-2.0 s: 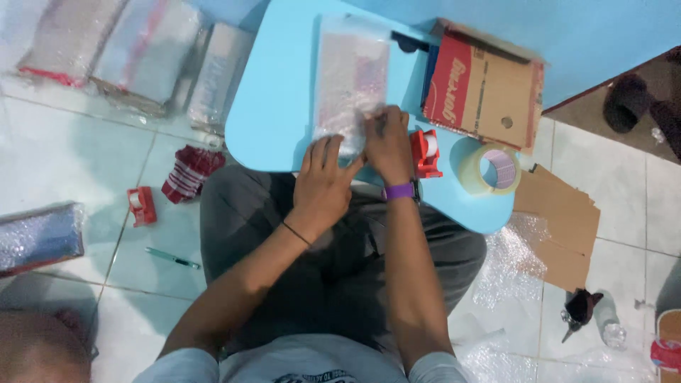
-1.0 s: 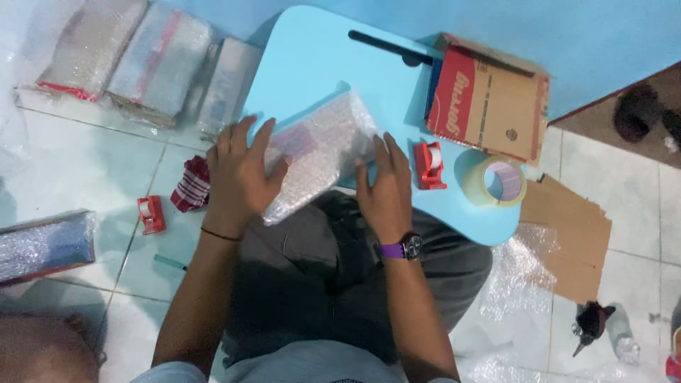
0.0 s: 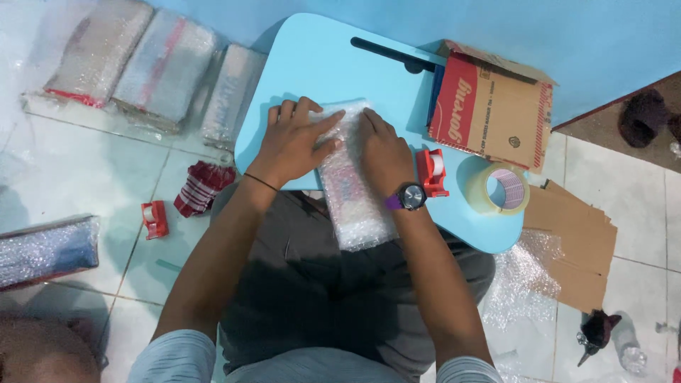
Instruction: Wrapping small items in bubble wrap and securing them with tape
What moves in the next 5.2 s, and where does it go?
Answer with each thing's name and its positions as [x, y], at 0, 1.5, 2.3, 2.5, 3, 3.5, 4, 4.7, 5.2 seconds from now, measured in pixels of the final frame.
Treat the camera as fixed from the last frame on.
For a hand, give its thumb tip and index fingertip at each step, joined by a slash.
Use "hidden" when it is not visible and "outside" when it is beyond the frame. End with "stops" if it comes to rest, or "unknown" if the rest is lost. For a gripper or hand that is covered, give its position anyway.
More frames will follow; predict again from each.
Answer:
bubble-wrapped flat package: [353, 176] [357, 143] [364, 140] [360, 143] [358, 146] [361, 146] [375, 192] [363, 230] [357, 251]
left hand: [336, 142]/[337, 120] [347, 217]/[347, 202] [358, 170]/[353, 162] [351, 175]/[351, 178] [343, 188]/[341, 192] [344, 197]/[343, 159] [378, 184]/[346, 95] [344, 169]/[345, 136] [350, 208]/[351, 200]
right hand: [371, 148]/[362, 120] [366, 208]/[360, 200] [390, 160]/[399, 142] [397, 165]/[400, 153] [397, 173]/[395, 165] [418, 162]/[408, 151] [401, 168]/[410, 164] [392, 181]/[387, 184] [378, 203]/[380, 218]

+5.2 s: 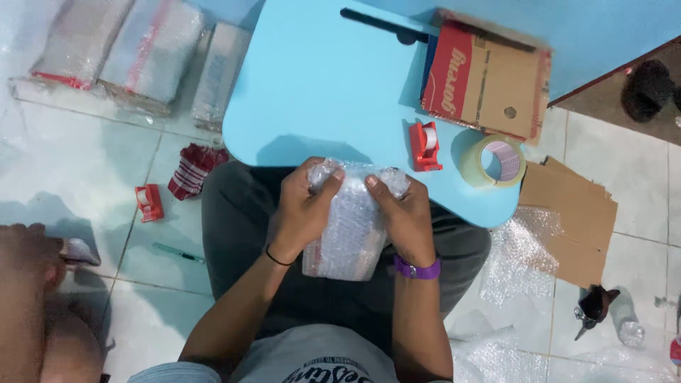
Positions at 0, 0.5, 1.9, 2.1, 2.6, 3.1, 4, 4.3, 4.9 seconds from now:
bubble-wrapped flat package: [348, 220] [338, 248] [339, 263] [343, 269] [338, 275] [338, 277] [346, 114] [339, 103] [338, 98]
left hand: [340, 177]/[341, 169] [335, 198]/[334, 165] [345, 217]/[350, 194] [343, 218]/[351, 201] [352, 234]/[348, 218] [347, 236]/[349, 223] [333, 188]/[343, 179] [330, 164]/[333, 158] [339, 164]/[347, 157]
right hand: [369, 171]/[371, 187] [360, 211]/[359, 205] [380, 213]/[377, 203] [383, 215]/[378, 207] [372, 216]/[370, 201] [349, 239]/[352, 224] [373, 176]/[364, 169] [354, 164]/[347, 156] [349, 165]/[350, 155]

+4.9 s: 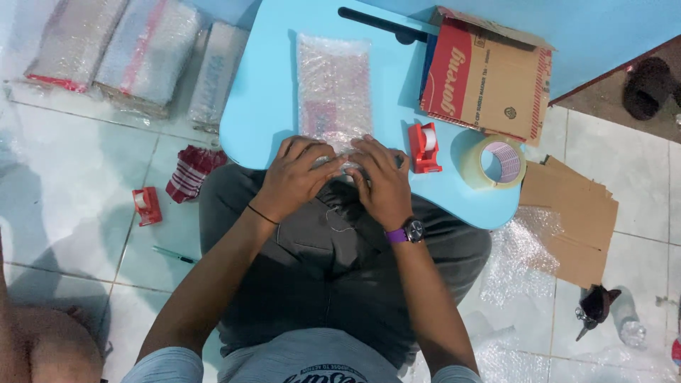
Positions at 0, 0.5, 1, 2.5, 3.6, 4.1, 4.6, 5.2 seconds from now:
red tape dispenser: [425, 147] [425, 147] [433, 160] [428, 165] [427, 173] stops
small strip of clear tape: hidden hidden hidden hidden [423, 199] [424, 195] [417, 217] [382, 223]
left hand: [337, 168]/[344, 161] [382, 175]/[383, 136] [418, 169]/[444, 131] [424, 187]/[442, 130] [414, 197]/[438, 139] [413, 195]/[439, 142] [405, 208]/[449, 137] [382, 215]/[391, 208]
right hand: [346, 169]/[348, 159] [441, 162]/[447, 156] [439, 160]/[434, 168] [425, 190]/[428, 209] [424, 191]/[423, 206] [422, 190]/[421, 205] [422, 218]/[417, 223] [379, 224]/[385, 218]

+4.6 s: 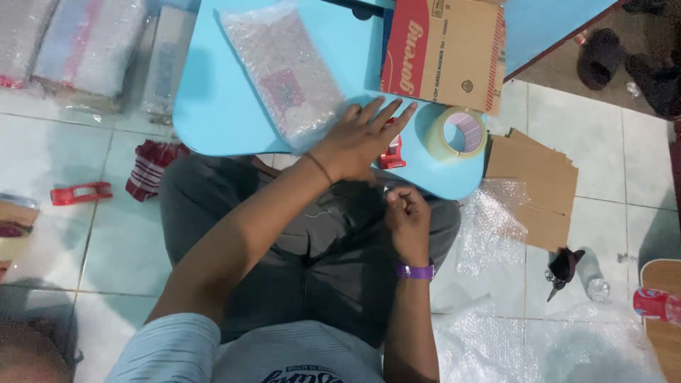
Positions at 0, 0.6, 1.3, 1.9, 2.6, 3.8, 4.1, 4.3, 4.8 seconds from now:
bubble-wrapped flat package: [283, 77] [283, 77] [283, 77] [284, 78] [309, 77] [308, 54] [314, 75] [309, 85] [302, 102]
small strip of clear tape: [386, 191] [350, 198] [350, 204] [385, 198] [357, 116] hidden hidden hidden [306, 81]
left hand: [372, 183]/[409, 107] [345, 187]/[354, 179] [341, 205]/[350, 196] [294, 150]/[310, 135] [289, 82]/[274, 48] [282, 48]/[275, 8] [287, 64]/[284, 47] [293, 80]/[290, 66] [281, 69]/[278, 107]
right hand: [391, 192]/[387, 197] [348, 201]/[355, 195] [349, 215]/[352, 201] [380, 198]/[388, 184] [352, 123]/[399, 72] [304, 55]/[363, 19] [311, 37]/[331, 28] [317, 49]/[326, 46] [311, 73]/[314, 76]

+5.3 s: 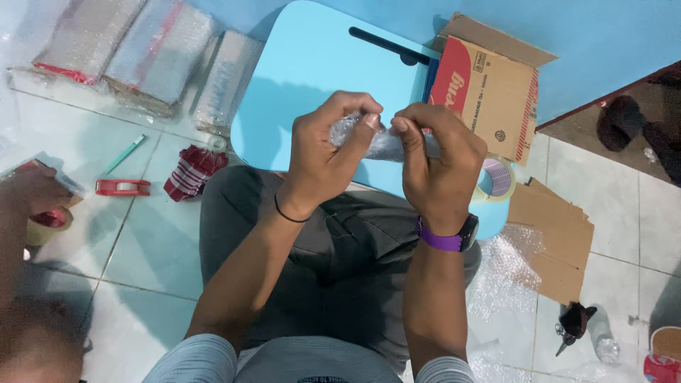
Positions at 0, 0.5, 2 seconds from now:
bubble-wrapped flat package: [378, 139] [361, 148] [361, 147]
small strip of clear tape: [385, 124] [377, 150] hidden
left hand: [371, 116]/[379, 112] [383, 187]/[367, 168] [367, 233]/[359, 174]
right hand: [402, 115]/[395, 118] [394, 142]/[394, 151] [391, 200]/[380, 167]

